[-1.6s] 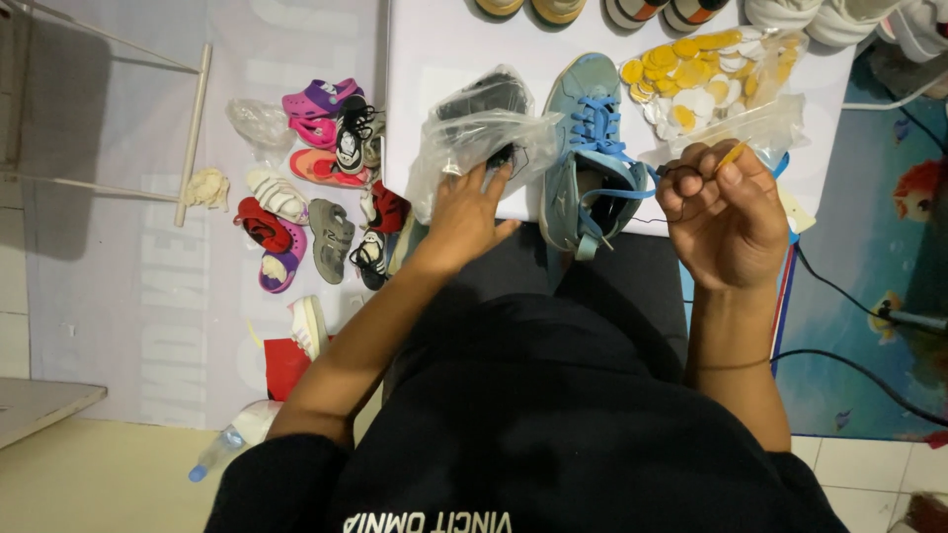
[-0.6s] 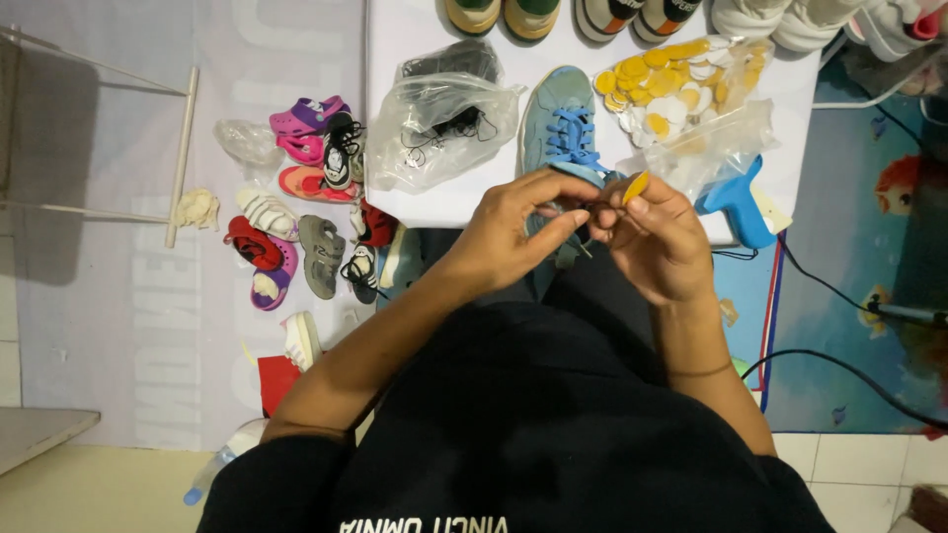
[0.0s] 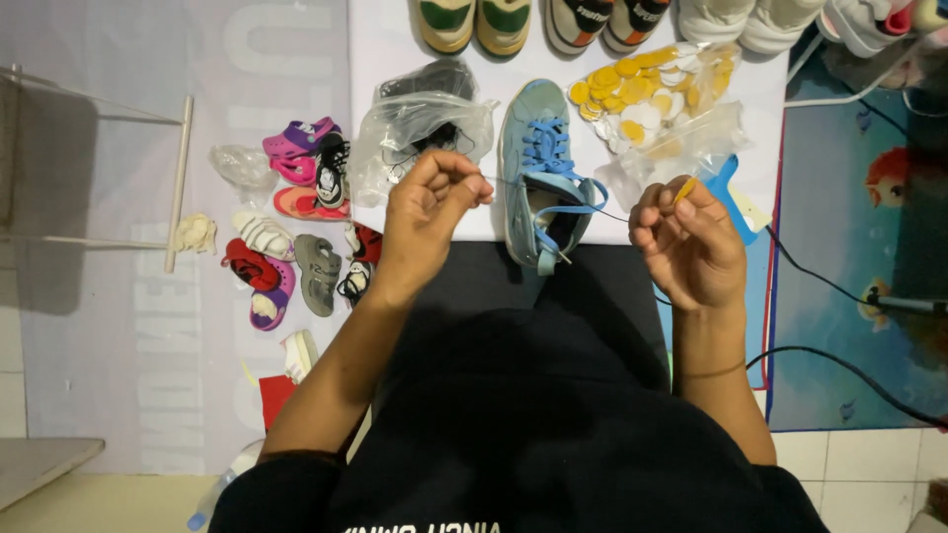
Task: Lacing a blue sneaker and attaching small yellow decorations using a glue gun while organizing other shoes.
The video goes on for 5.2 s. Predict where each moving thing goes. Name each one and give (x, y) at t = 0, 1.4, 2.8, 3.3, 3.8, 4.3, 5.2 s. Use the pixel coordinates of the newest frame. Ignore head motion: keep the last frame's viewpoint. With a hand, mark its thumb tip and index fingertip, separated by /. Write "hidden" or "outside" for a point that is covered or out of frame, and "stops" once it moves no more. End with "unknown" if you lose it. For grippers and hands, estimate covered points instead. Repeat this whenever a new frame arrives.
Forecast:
yellow round tag: (684, 190) (647, 234) (623, 230) (591, 242) (616, 241) (602, 242) (581, 248)
thin black string: (563, 197) (585, 255) (575, 252) (573, 244) (583, 250) (574, 259) hidden
left hand: (477, 181)/(476, 170) (546, 284)/(563, 256) (562, 260)/(574, 251) (564, 257)/(572, 240) (569, 262)/(580, 249) (580, 272)/(584, 258) (569, 256)/(569, 252)
right hand: (682, 202)/(667, 199) (647, 245)/(629, 241) (631, 239)/(611, 234) (593, 250)/(584, 257) (613, 245)/(601, 252) (590, 252)/(588, 257) (581, 254)/(582, 271)

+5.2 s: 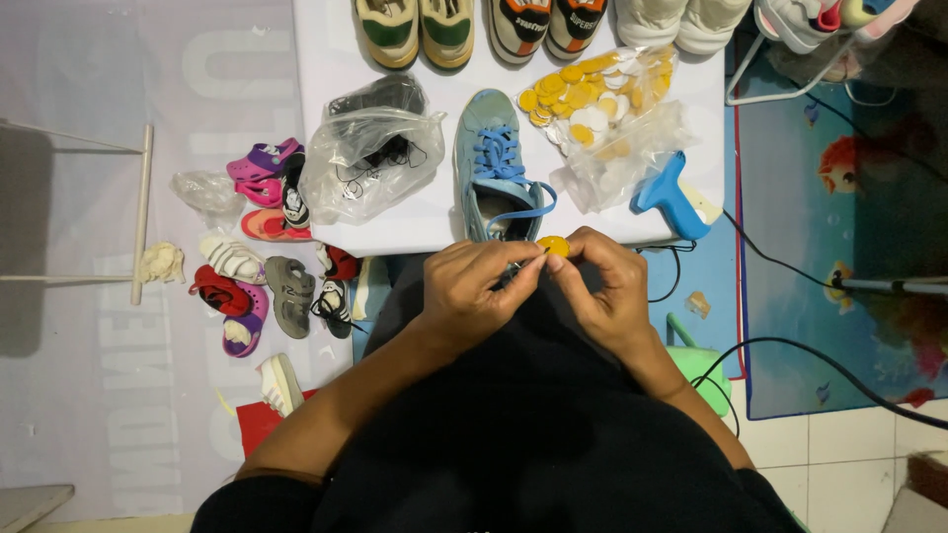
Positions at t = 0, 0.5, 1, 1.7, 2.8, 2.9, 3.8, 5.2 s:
yellow round tag: (552, 246) (549, 253) (547, 254) (542, 263) (537, 278) (537, 280) (542, 290) (545, 288)
left hand: (540, 253)/(539, 249) (539, 254)/(536, 254) (540, 252)/(538, 251) (535, 267)/(534, 256) (531, 270)/(542, 263) (533, 270)/(542, 266) (538, 281)/(546, 274) (539, 277)/(546, 276)
right hand: (553, 252)/(555, 269) (543, 256)/(545, 268) (540, 259)/(539, 269) (537, 273)/(537, 282) (541, 283)/(532, 291) (563, 269)/(536, 273) (549, 271)/(539, 275) (626, 220)/(618, 225)

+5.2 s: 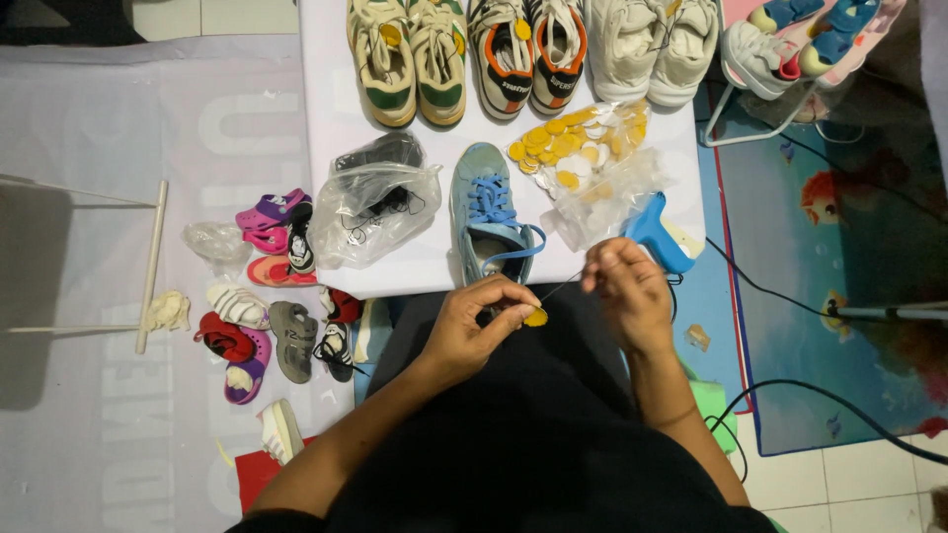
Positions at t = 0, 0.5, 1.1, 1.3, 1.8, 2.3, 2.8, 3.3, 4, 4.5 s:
yellow round tag: (536, 317) (535, 314) (528, 308) (525, 302) (519, 286) (512, 270) (512, 272) hidden hidden hidden
thin black string: (560, 286) (593, 276) (597, 274) (580, 280) (570, 242) (578, 242) (572, 245) (575, 263) (568, 268) (524, 280)
left hand: (531, 307)/(537, 305) (530, 304)/(538, 302) (525, 299)/(524, 289) (524, 300)/(525, 288) (518, 297)/(524, 279) (496, 278)/(506, 269) (490, 270)/(497, 266) (509, 288)/(512, 285) (496, 285)/(505, 275) (474, 271)/(494, 266)
right hand: (610, 252)/(604, 257) (705, 230)/(696, 230) (689, 233)/(685, 229) (673, 237)/(669, 221) (642, 259)/(643, 214) (659, 254)/(665, 219) (649, 244)/(651, 222) (656, 237)/(651, 228) (623, 254)/(624, 242) (556, 268)/(550, 253)

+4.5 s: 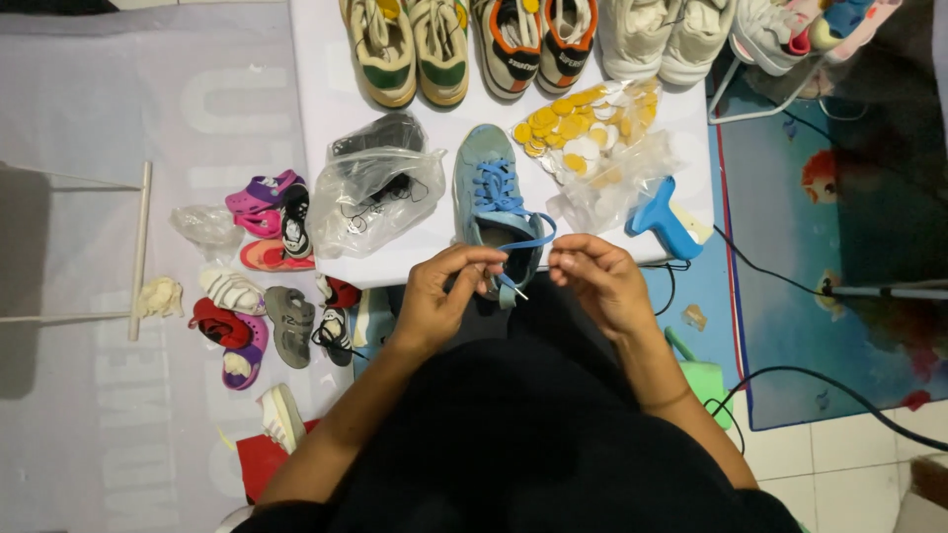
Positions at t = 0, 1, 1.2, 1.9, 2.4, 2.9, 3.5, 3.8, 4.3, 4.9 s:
thin black string: (533, 269) (461, 253) (448, 250) hidden hidden hidden hidden hidden hidden hidden
left hand: (482, 262)/(504, 257) (462, 255)/(470, 249) (451, 220)/(458, 212) (489, 201)/(494, 196) (494, 202)/(503, 197) (493, 200)/(501, 196) (491, 224)/(500, 219) (491, 223)/(499, 218) (485, 223)/(492, 224) (489, 228)/(489, 227)
right hand: (566, 257)/(559, 240) (495, 211)/(484, 200) (503, 181)/(504, 154) (518, 189)/(517, 161) (520, 188)/(523, 171) (506, 212)/(516, 204) (504, 241)/(502, 226) (501, 239)/(502, 228) (502, 232)/(506, 226) (505, 227)/(507, 221)

